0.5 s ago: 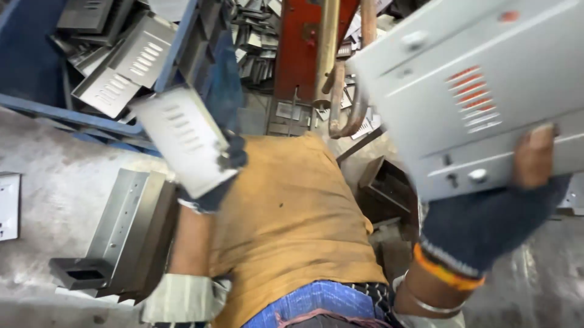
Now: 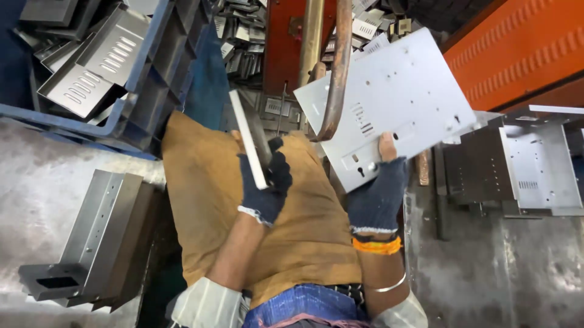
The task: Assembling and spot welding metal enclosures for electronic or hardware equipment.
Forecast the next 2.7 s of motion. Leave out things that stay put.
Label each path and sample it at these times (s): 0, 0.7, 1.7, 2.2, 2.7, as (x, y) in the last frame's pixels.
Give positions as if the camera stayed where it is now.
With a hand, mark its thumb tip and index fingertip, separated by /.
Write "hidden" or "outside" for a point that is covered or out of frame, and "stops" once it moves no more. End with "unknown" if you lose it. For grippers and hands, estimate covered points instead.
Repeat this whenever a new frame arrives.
small louvered metal side panel: (252, 137) (282, 155) (288, 152) (291, 132) (288, 100)
large perforated metal base plate: (385, 105) (360, 126) (360, 123) (367, 100) (363, 75)
left hand: (237, 146)/(279, 142) (264, 146)/(286, 162) (277, 151)/(290, 135) (311, 154)/(272, 105) (317, 133)/(273, 76)
right hand: (388, 137)/(378, 114) (343, 176)/(354, 154) (345, 177)/(353, 151) (358, 153)/(359, 130) (355, 124)/(348, 106)

